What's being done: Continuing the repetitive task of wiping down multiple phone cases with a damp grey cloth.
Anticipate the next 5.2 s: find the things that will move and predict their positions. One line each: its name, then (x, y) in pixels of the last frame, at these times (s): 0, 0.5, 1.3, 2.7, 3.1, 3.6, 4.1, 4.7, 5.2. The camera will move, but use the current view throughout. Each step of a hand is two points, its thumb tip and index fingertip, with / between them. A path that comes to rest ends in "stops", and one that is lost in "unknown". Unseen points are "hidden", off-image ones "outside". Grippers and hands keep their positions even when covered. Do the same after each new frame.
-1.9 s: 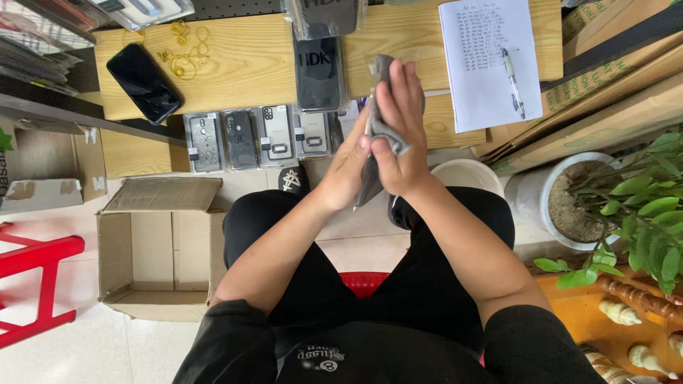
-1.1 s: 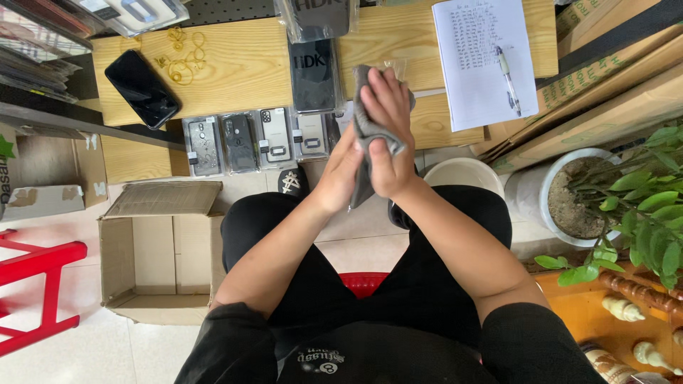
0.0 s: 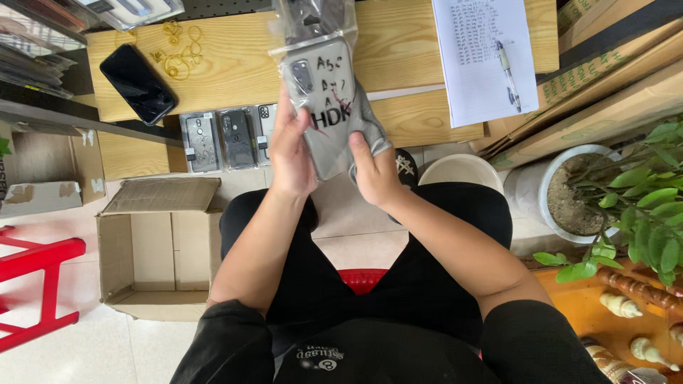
clear phone case in plastic HDK sleeve: (328, 107) (311, 93) (314, 96) (361, 144) (350, 166) (346, 153) (341, 137) (343, 141) (282, 99)
grey cloth: (369, 128) (387, 109) (361, 145) (417, 89) (354, 112) (352, 115) (407, 95) (370, 106) (351, 152)
left hand: (303, 113)/(295, 68) (307, 103)/(287, 57) (291, 106)/(286, 60) (361, 143)/(372, 100) (358, 145)/(371, 132) (359, 152)/(374, 148) (341, 143)/(346, 87) (351, 150)/(353, 94) (256, 102)/(227, 48)
right hand: (357, 134)/(352, 107) (404, 94)/(394, 101) (351, 143)/(341, 124) (437, 96)/(412, 89) (351, 168)/(330, 124) (341, 168)/(325, 126) (424, 92)/(406, 98) (368, 121)/(382, 74) (356, 125)/(360, 148)

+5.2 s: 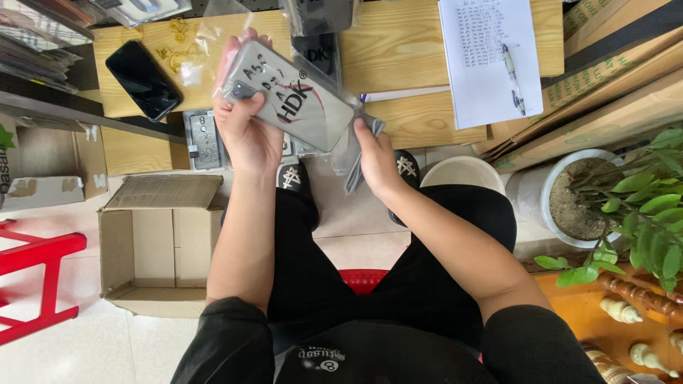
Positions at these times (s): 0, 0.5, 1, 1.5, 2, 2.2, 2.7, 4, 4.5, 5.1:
clear phone case in plastic HDK sleeve: (289, 98) (342, 96) (344, 99) (313, 97) (339, 123) (361, 160) (349, 163) (341, 146) (357, 170) (357, 158)
grey cloth: (355, 153) (378, 132) (397, 110) (333, 153) (349, 122) (372, 108) (369, 107) (413, 104) (366, 109) (400, 105)
left hand: (263, 100)/(236, 46) (339, 111)/(337, 93) (354, 104)/(354, 91) (292, 96)/(313, 111) (330, 115)/(361, 78) (355, 139)/(380, 117) (363, 138)/(379, 122) (346, 138)/(354, 91) (368, 159)/(370, 96) (359, 146)/(361, 90)
right hand: (360, 126)/(364, 150) (389, 92)/(388, 100) (408, 80)/(401, 92) (330, 213)/(315, 166) (341, 167)/(337, 122) (383, 124)/(379, 77) (354, 167)/(341, 116) (438, 109)/(430, 130) (365, 135)/(363, 93) (414, 96)/(396, 100)

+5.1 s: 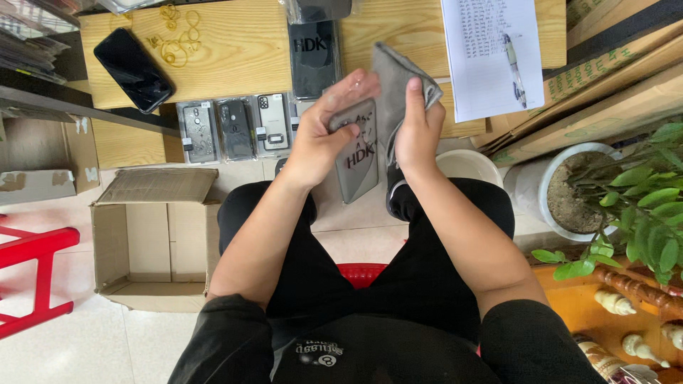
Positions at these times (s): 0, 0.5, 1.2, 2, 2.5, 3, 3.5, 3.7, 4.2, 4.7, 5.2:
clear phone case in plastic HDK sleeve: (356, 149) (349, 173) (343, 167) (345, 157) (362, 163) (355, 170) (345, 171) (340, 167) (349, 122) (329, 88) (363, 126)
grey cloth: (401, 94) (357, 107) (351, 103) (359, 114) (395, 94) (376, 91) (366, 102) (395, 104) (382, 125) (339, 148) (373, 102)
left hand: (359, 137)/(361, 78) (354, 155)/(360, 122) (352, 150)/(358, 101) (361, 129)/(354, 69) (361, 154)/(379, 97) (362, 149)/(378, 118) (345, 152)/(348, 90) (339, 151)/(345, 81) (338, 97)/(336, 93) (323, 107)/(337, 79) (341, 121)/(376, 105)
right hand: (416, 84)/(397, 89) (355, 157)/(334, 120) (357, 138)/(343, 103) (363, 135)/(354, 92) (393, 90)/(379, 61) (365, 136)/(357, 104) (378, 132)/(362, 103) (395, 106)/(380, 81) (397, 96)/(379, 90) (312, 198)/(304, 156) (354, 143)/(357, 94)

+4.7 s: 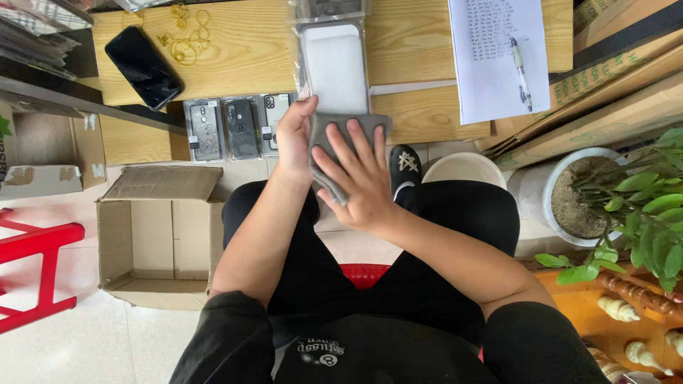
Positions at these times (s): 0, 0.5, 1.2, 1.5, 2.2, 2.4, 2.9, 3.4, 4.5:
clear phone case in plastic HDK sleeve: (337, 87) (371, 126) (338, 87) (343, 82) (384, 137) (391, 134) (362, 153) hidden hidden
grey cloth: (347, 147) (381, 102) (412, 97) (352, 135) (405, 86) (439, 75) (380, 97) (374, 110) (384, 104)
left hand: (331, 106)/(346, 79) (349, 120)/(384, 105) (322, 102)/(318, 64) (316, 95)/(315, 54) (395, 160)/(393, 92) (378, 166)/(383, 91) (367, 128)/(374, 100) (358, 132)/(375, 125) (370, 147)/(386, 130)
right hand: (318, 196)/(312, 154) (362, 142)/(366, 94) (406, 144)/(415, 88) (327, 188)/(319, 138) (406, 106)/(409, 53) (462, 81)/(445, 38) (371, 146)/(354, 97) (361, 158)/(341, 110) (369, 153)/(351, 105)

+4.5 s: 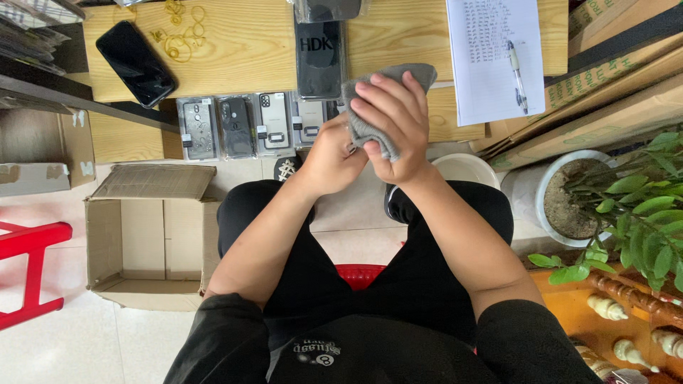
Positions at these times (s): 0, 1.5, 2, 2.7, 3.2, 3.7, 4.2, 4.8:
clear phone case in plastic HDK sleeve: hidden (360, 174) (362, 152) (359, 158) (353, 157) (349, 169) (349, 172) (345, 145)
grey cloth: (384, 105) (373, 102) (396, 95) (378, 95) (418, 91) (363, 103) (365, 98) (400, 110)
left hand: (367, 147)/(384, 130) (375, 142)/(372, 96) (366, 145)/(369, 81) (360, 148)/(369, 79) (355, 144)/(364, 79) (354, 145)/(361, 83) (355, 146)/(364, 85) (335, 125)/(336, 62)
right hand: (368, 154)/(350, 105) (361, 146)/(350, 102) (399, 103)/(392, 71) (374, 121)/(377, 82) (420, 102)/(415, 63) (361, 145)/(346, 108) (358, 144)/(341, 108) (406, 101)/(413, 127)

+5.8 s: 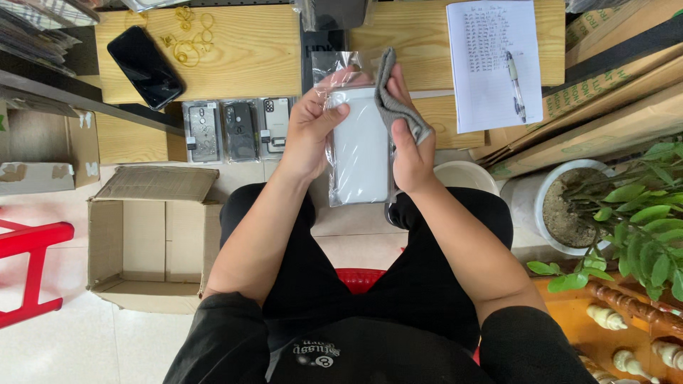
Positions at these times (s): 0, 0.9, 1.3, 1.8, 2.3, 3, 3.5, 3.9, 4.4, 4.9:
clear phone case in plastic HDK sleeve: (357, 142) (337, 94) (372, 157) (329, 99) (362, 110) (374, 126) (339, 102) (368, 143) (365, 128) (350, 105)
grey cloth: (397, 107) (340, 139) (388, 94) (371, 129) (365, 121) (437, 92) (339, 164) (385, 117) (378, 123) (417, 94)
left hand: (350, 110)/(353, 74) (306, 88)/(346, 84) (374, 131)/(387, 96) (314, 98)/(293, 46) (318, 118)/(351, 74) (367, 150)/(365, 76) (272, 101)/(307, 53) (347, 142)/(378, 101) (368, 154)/(382, 129) (335, 114)/(320, 58)
right hand: (395, 125)/(392, 86) (318, 194)/(311, 145) (385, 122)/(392, 73) (360, 185)/(351, 131) (351, 167)/(349, 113) (455, 95)/(441, 64) (327, 210)/(314, 162) (381, 152)/(380, 98) (369, 175)/(341, 128) (451, 84)/(448, 97)

